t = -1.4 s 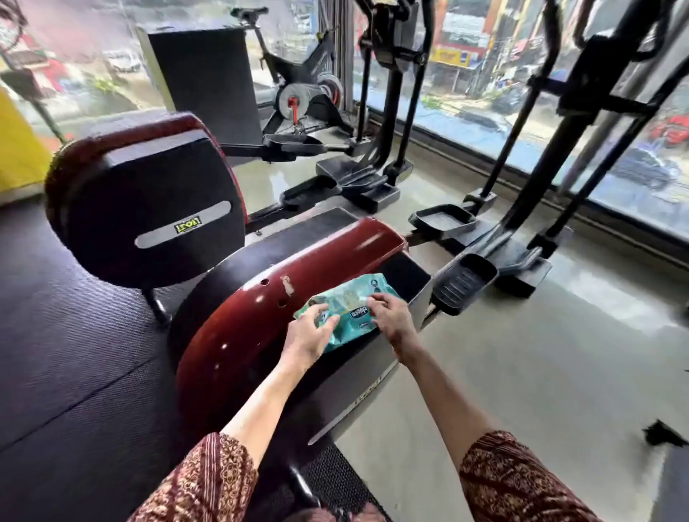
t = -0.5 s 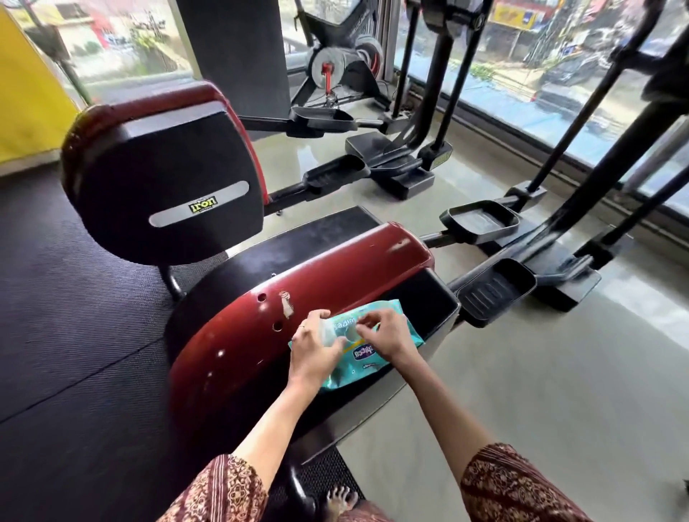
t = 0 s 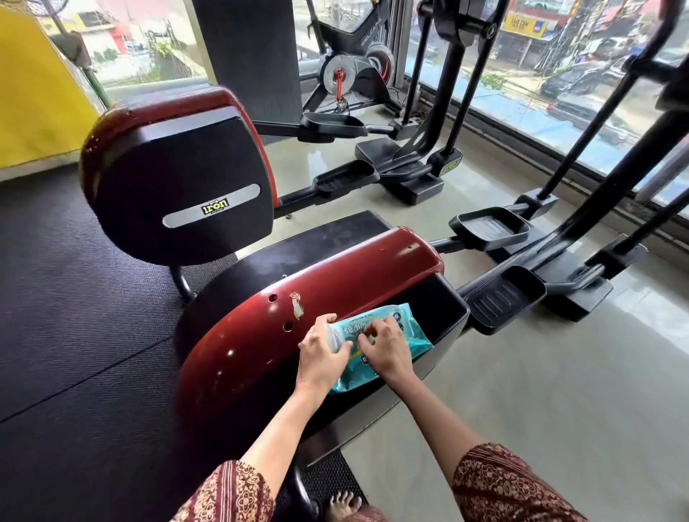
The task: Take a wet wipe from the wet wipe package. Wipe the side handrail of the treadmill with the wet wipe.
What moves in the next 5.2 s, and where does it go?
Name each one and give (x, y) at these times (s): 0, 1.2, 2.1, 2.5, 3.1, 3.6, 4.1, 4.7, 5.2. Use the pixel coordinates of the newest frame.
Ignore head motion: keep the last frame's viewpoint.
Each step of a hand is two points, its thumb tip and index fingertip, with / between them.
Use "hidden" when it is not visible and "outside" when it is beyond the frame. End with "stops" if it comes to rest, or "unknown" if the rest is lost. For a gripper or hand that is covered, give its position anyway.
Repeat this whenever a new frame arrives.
white wet wipe: hidden (460, 303) (620, 338) outside hidden hidden hidden hidden hidden
left hand: (349, 342)/(334, 316) (464, 289)/(470, 289) (637, 324)/(648, 350) outside unknown
right hand: (362, 334)/(367, 337) (473, 301)/(487, 279) (628, 370)/(634, 354) outside unknown

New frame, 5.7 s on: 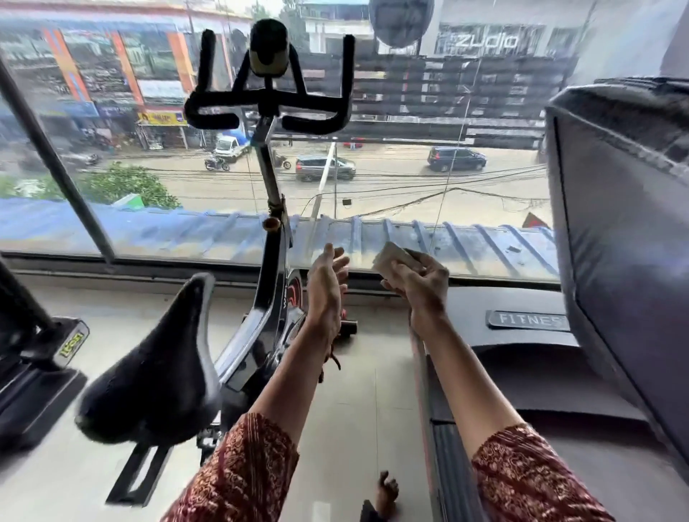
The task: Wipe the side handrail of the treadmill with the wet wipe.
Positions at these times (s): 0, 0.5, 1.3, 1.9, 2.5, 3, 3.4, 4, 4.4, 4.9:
white wet wipe: (395, 263) (440, 171) (512, 149) (594, 159) (603, 107) (671, 80) (640, 84) (602, 92) (590, 93) (579, 90)
left hand: (331, 240)/(348, 244) (392, 161)/(403, 169) (484, 130)/(494, 137) (573, 135)/(583, 142) (625, 105)/(626, 117) (627, 102)/(649, 98) (630, 103)/(655, 95) (599, 95)/(633, 79) stops
right hand: (392, 259)/(398, 245) (438, 174)/(442, 165) (510, 148)/(516, 141) (590, 161)/(599, 153) (599, 106)/(618, 99) (646, 89)/(675, 89) (620, 102)/(656, 74) (576, 99)/(603, 83) (562, 102)/(592, 79) (561, 90)/(596, 81)

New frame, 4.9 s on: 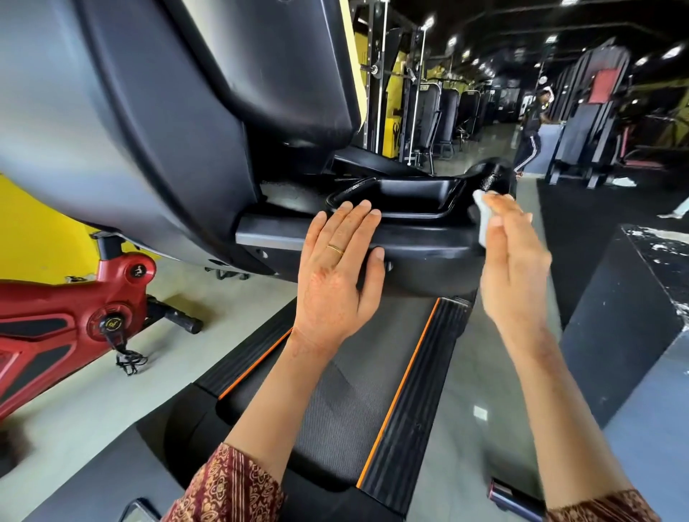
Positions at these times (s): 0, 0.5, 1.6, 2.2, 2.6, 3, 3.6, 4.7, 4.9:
white wet wipe: (486, 215) (476, 210) (482, 198) (480, 183) (503, 198) (497, 200) (493, 196) (510, 183) (503, 185)
left hand: (371, 241)/(367, 210) (371, 242)/(368, 210) (451, 233)/(422, 205) (481, 208)/(447, 198) (481, 209)/(449, 199) (480, 206)/(447, 199) (481, 202)/(446, 195) (513, 198)/(491, 183) (515, 198)/(495, 182)
right hand: (500, 224)/(486, 199) (473, 221)/(465, 198) (492, 198)/(469, 183) (492, 180)/(467, 184) (512, 205)/(499, 181) (508, 211)/(490, 193) (504, 197)/(480, 185) (513, 196)/(500, 172) (514, 192)/(502, 172)

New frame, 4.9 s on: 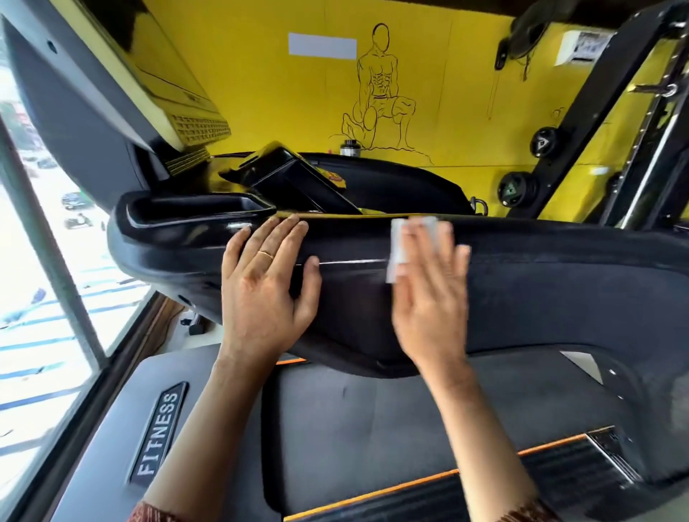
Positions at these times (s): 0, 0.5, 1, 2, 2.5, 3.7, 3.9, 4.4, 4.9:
white wet wipe: (408, 246) (437, 229) (460, 220) (238, 230) (143, 251) (278, 300) (373, 352) (436, 346) (432, 306)
left hand: (308, 253)/(300, 224) (308, 249)/(299, 225) (306, 249)/(297, 224) (184, 271)/(177, 234) (136, 274)/(134, 239) (232, 310)/(239, 276) (243, 319)/(241, 281) (293, 316)/(284, 280) (317, 317)/(309, 278)
right hand: (420, 262)/(425, 229) (447, 231)/(442, 212) (466, 222)/(457, 217) (232, 229)/(241, 217) (146, 257)/(157, 225) (256, 330)/(242, 298) (358, 367)/(363, 339) (414, 360)/(430, 335) (407, 324)/(417, 298)

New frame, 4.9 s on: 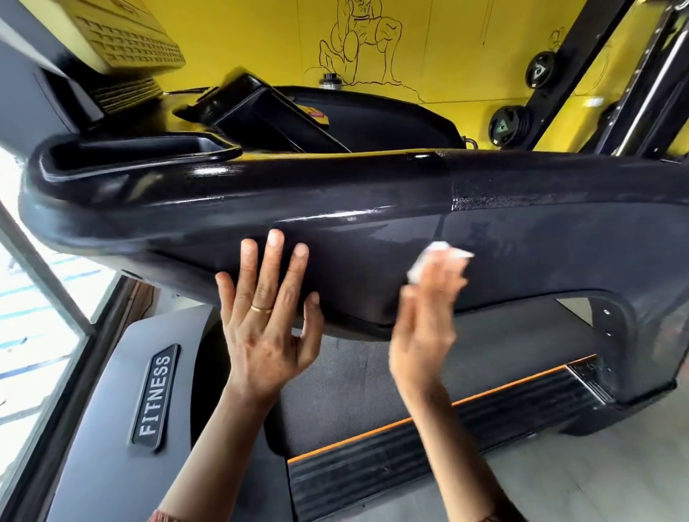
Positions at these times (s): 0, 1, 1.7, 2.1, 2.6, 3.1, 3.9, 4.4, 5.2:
white wet wipe: (437, 262) (327, 240) (505, 181) (545, 233) (468, 233) (464, 264) (562, 276) (528, 259) (549, 220)
left hand: (304, 283)/(290, 237) (293, 278)/(270, 231) (369, 244)/(363, 195) (398, 240)/(397, 189) (401, 245)/(403, 192) (437, 251)/(443, 205) (501, 258)/(507, 217) (507, 259)/(511, 217) (493, 264)/(495, 221)
right hand: (409, 284)/(420, 253) (334, 269)/(323, 226) (477, 202)/(491, 156) (509, 246)/(520, 220) (453, 251)/(469, 214) (459, 288)/(460, 256) (531, 294)/(553, 266) (518, 280)/(515, 253) (536, 246)/(543, 214)

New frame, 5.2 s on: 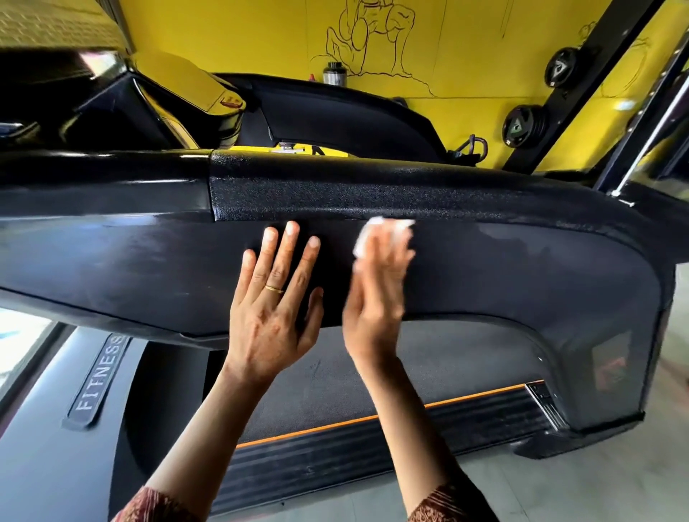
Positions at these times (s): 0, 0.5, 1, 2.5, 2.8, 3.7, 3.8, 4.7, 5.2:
white wet wipe: (381, 236) (334, 249) (403, 172) (222, 277) (222, 257) (134, 299) (95, 254) (136, 201) (350, 230)
left hand: (311, 280)/(303, 233) (303, 271)/(289, 220) (273, 234)/(262, 184) (136, 314)/(96, 265) (144, 316)/(106, 268) (104, 327)/(54, 289) (84, 320)/(25, 282) (140, 274)/(93, 222) (178, 283)/(139, 234)
right hand: (364, 263)/(376, 229) (352, 271)/(354, 236) (384, 190)/(395, 161) (239, 297)/(234, 258) (230, 291)/(207, 248) (144, 318)/(106, 284) (126, 284)/(76, 247) (158, 241)/(126, 185) (329, 260)/(344, 222)

